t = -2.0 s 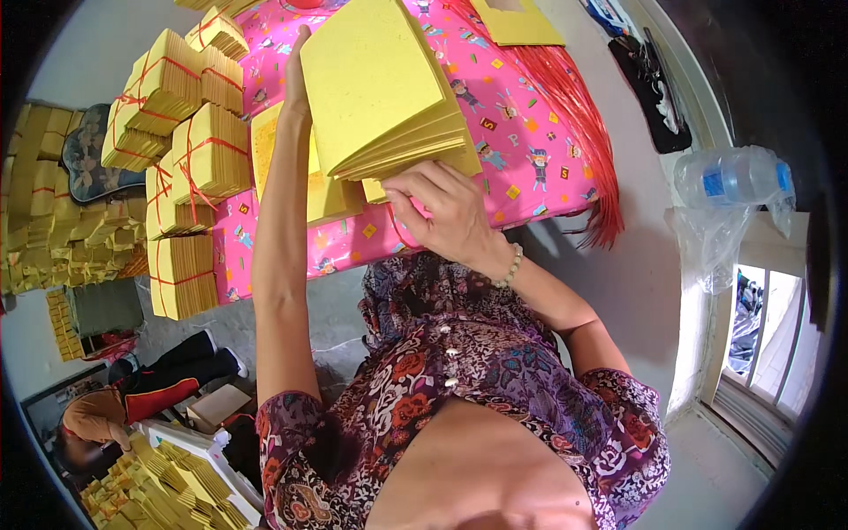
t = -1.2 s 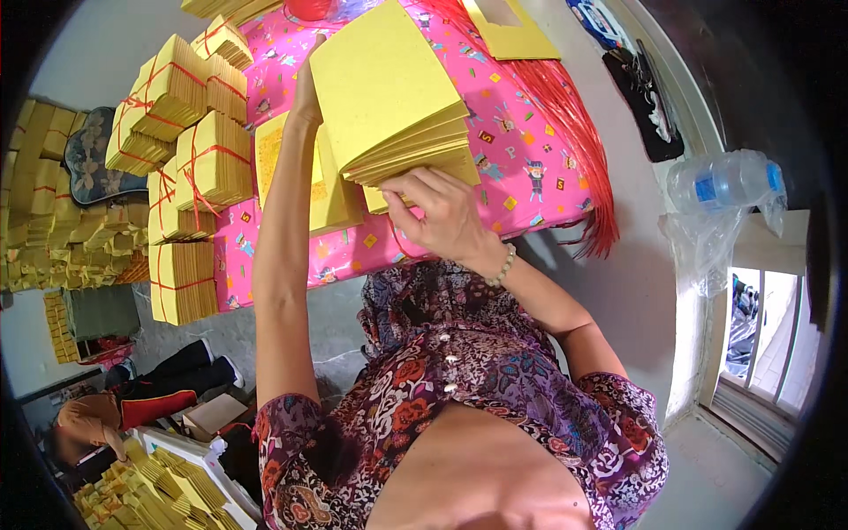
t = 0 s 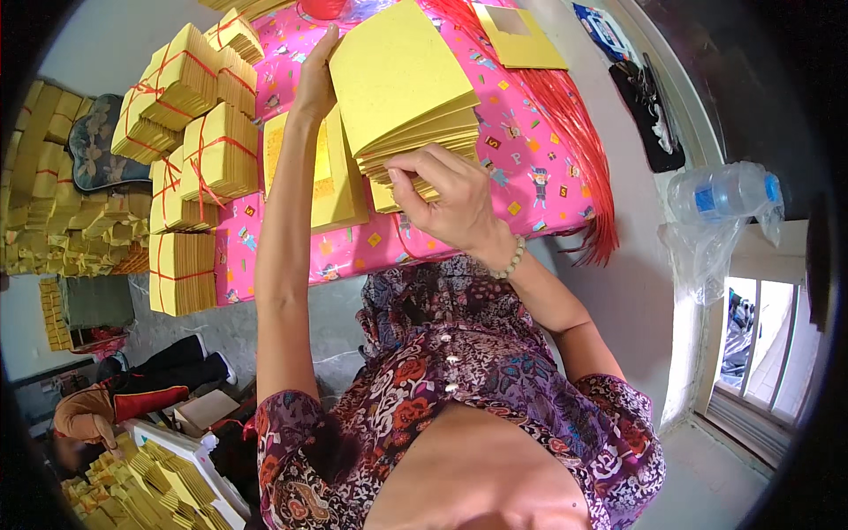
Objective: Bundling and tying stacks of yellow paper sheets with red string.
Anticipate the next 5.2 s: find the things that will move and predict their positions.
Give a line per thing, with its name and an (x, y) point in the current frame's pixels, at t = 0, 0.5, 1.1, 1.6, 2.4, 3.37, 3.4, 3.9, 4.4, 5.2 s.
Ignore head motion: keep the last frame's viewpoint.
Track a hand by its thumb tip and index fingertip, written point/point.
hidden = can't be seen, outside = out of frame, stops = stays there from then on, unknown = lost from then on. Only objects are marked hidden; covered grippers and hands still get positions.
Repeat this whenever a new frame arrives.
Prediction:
stack of folded yellow paper: (403, 93) (402, 105) (398, 95) (398, 95) (398, 95) (398, 95) (398, 95) (398, 95) (398, 95) (408, 111)
length of red string: hidden hidden hidden hidden (504, 75) outside outside outside (384, 57) (398, 87)
left hand: (331, 27)/(367, 37) (332, 32)/(363, 35) (295, 89)/(302, 76) (305, 111)/(308, 99) (298, 99)/(305, 85) outside outside outside (301, 72)/(316, 64) (325, 116)/(342, 114)
right hand: (399, 171)/(398, 165) (432, 193)/(429, 185) (528, 108)/(531, 104) (527, 95)/(534, 95) (492, 80)/(503, 78) outside outside outside (448, 27)/(438, 45) (467, 83)/(461, 97)

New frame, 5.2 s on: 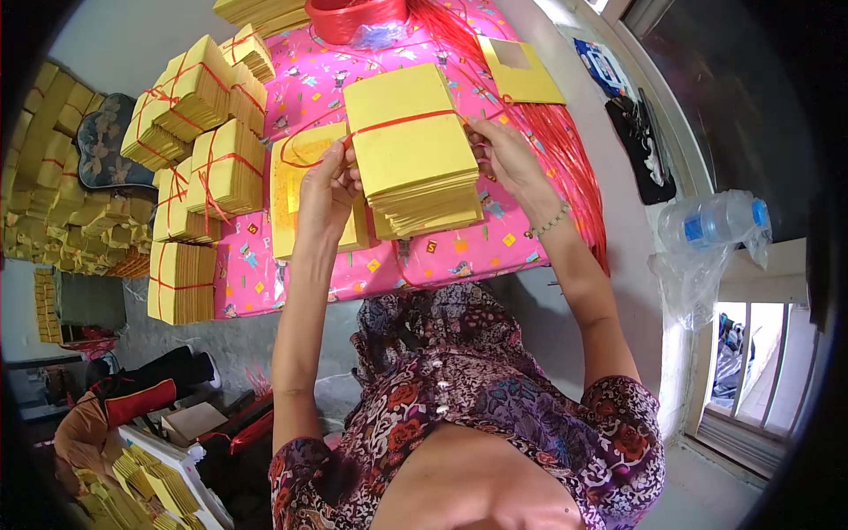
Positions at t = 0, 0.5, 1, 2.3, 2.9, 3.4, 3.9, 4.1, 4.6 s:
stack of folded yellow paper: (412, 143) (411, 145) (398, 146) (398, 147) (426, 144) (454, 126) (439, 129) (415, 129) (430, 140)
length of red string: (404, 119) (403, 121) (388, 123) (390, 125) (417, 115) (436, 124) (368, 121) (363, 140) (387, 104)
left hand: (333, 142)/(349, 142) (339, 163)/(354, 162) (346, 171)/(358, 175) (357, 167)/(368, 169) (363, 174)/(374, 175) (380, 140)/(389, 139) (366, 96)/(382, 93) (361, 126)/(375, 120) (397, 121)/(401, 114)
right hand: (469, 118)/(463, 131) (461, 131)/(456, 145) (456, 142)/(454, 153) (444, 147)/(449, 155) (457, 149)/(455, 144) (464, 129)/(453, 126) (470, 61)/(458, 60) (444, 69)/(437, 70) (438, 55)/(431, 58)

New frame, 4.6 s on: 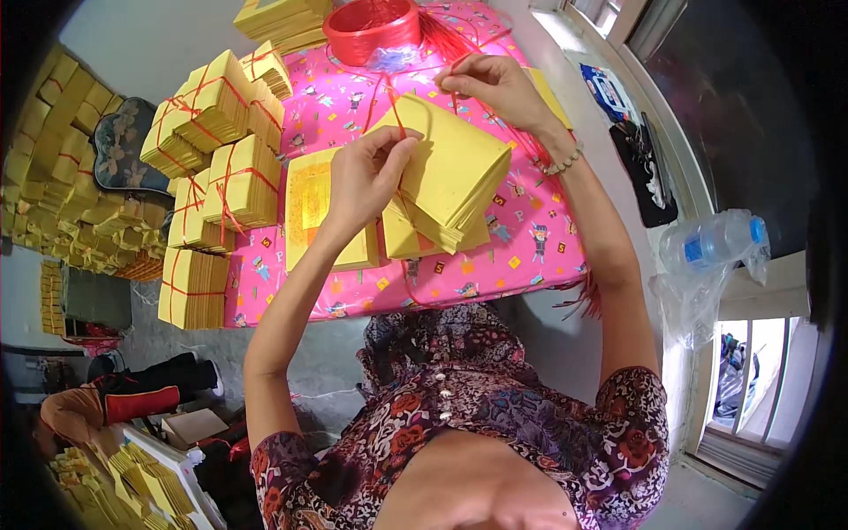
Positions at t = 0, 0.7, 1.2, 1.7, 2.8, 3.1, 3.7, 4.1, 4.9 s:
stack of folded yellow paper: (440, 166) (445, 175) (446, 177) (443, 174) (437, 175) (436, 175) (437, 178) (431, 180) (415, 182)
length of red string: (400, 130) (402, 134) (433, 125) (429, 115) (431, 156) (431, 155) (428, 164) (421, 163) (412, 165)
left hand: (409, 146)/(414, 140) (432, 134)/(432, 122) (425, 121)/(431, 120) (423, 118)/(434, 119) (407, 167)/(410, 166) (402, 167)/(406, 166) (400, 168)/(404, 169) (391, 155)/(397, 157) (365, 140)/(370, 146)
right hand: (449, 84)/(442, 87) (424, 132)/(417, 121) (458, 137)/(463, 131) (431, 98)/(429, 96) (451, 120)/(466, 123) (462, 116)/(472, 122) (513, 217)/(501, 228) (492, 226)/(485, 236) (476, 221)/(477, 229)

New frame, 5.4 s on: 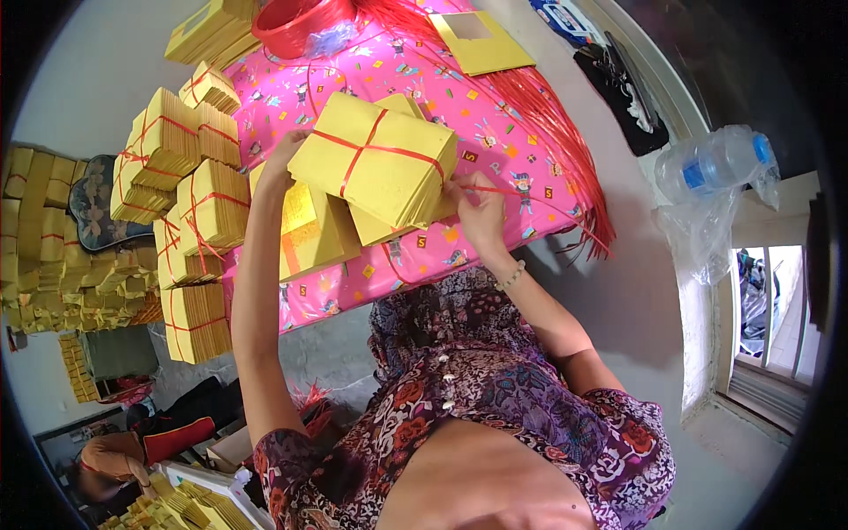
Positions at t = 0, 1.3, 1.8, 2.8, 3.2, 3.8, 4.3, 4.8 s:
stack of folded yellow paper: (375, 159) (362, 131) (359, 158) (366, 165) stops
length of red string: (363, 147) (355, 118) (357, 145) (364, 124) (376, 124) (361, 130) (363, 134) (365, 144)
left hand: (321, 134)/(329, 136) (280, 131)/(296, 120) (274, 149)/(292, 142) (387, 140)/(390, 135) (379, 118)/(386, 121) (370, 132)/(380, 128) (359, 127)/(365, 116) (349, 150)/(353, 145)
right hand: (450, 184)/(455, 189) (438, 93)/(437, 89) (426, 136)/(421, 133) (376, 129)/(369, 120) (381, 114)/(384, 109) (393, 137)/(391, 128) (381, 120)/(373, 119) (414, 131)/(423, 126)

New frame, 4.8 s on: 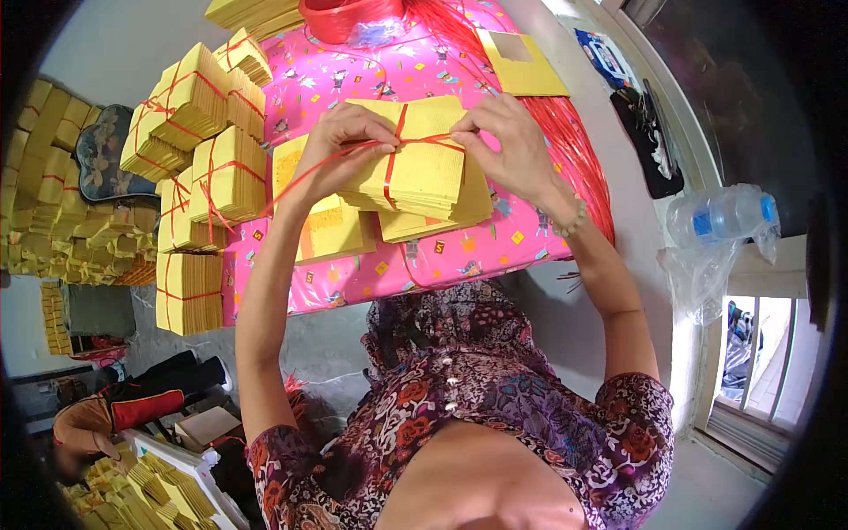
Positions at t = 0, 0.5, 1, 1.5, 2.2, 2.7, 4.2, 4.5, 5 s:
left hand: (391, 143)/(397, 139) (394, 135)/(399, 143) (396, 130)/(400, 138) (403, 129)/(407, 134) (419, 136)/(418, 140) (419, 128)/(417, 136) (406, 141)/(416, 135) (392, 148)/(394, 142) (383, 154)/(386, 146)
right hand: (458, 137)/(467, 134) (470, 144)/(478, 141) (474, 147)/(483, 145) (470, 141)/(473, 137) (433, 130)/(424, 118) (438, 140)/(446, 133) (429, 132)/(426, 124) (446, 132)/(453, 127) (455, 131)/(461, 129)

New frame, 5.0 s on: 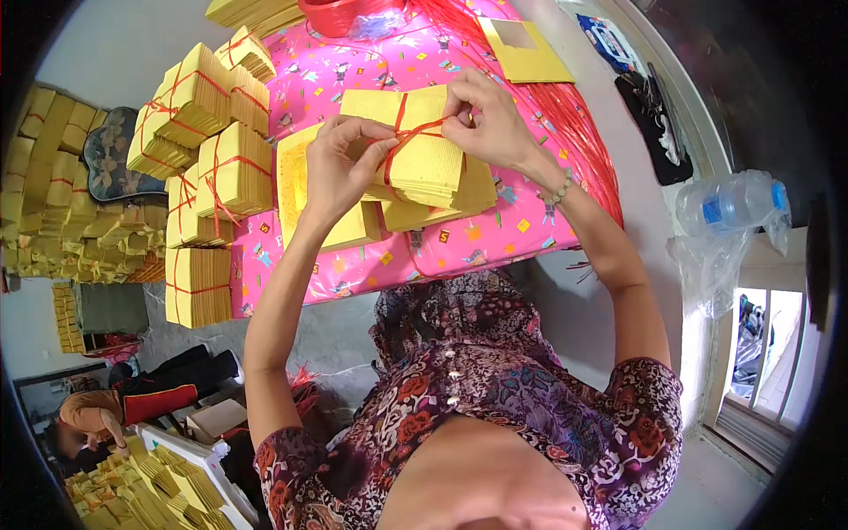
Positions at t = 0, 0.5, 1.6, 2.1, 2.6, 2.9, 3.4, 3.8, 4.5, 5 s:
stack of folded yellow paper: (403, 146) (395, 146) (396, 146) (395, 148) (393, 137) (415, 152) (422, 149) stops
length of red string: (408, 134) (398, 138) (400, 139) (397, 139) (392, 96) (412, 135) (420, 139) (418, 141) (414, 142) (413, 131)
left hand: (383, 144)/(385, 137) (323, 159)/(327, 128) (387, 186)/(332, 136) (379, 186)/(324, 136) (351, 128)/(330, 109) (324, 115)/(351, 132) (357, 134)/(347, 120) (356, 151)/(340, 130) (369, 167)/(348, 138) (416, 158)/(395, 115)
right hand: (454, 119)/(460, 117) (467, 166)/(478, 98) (460, 174)/(468, 97) (458, 186)/(466, 98) (456, 182)/(476, 84) (483, 123)/(469, 137) (487, 116)/(478, 98) (487, 140)/(490, 108) (450, 197)/(497, 124) (483, 133)/(501, 96)

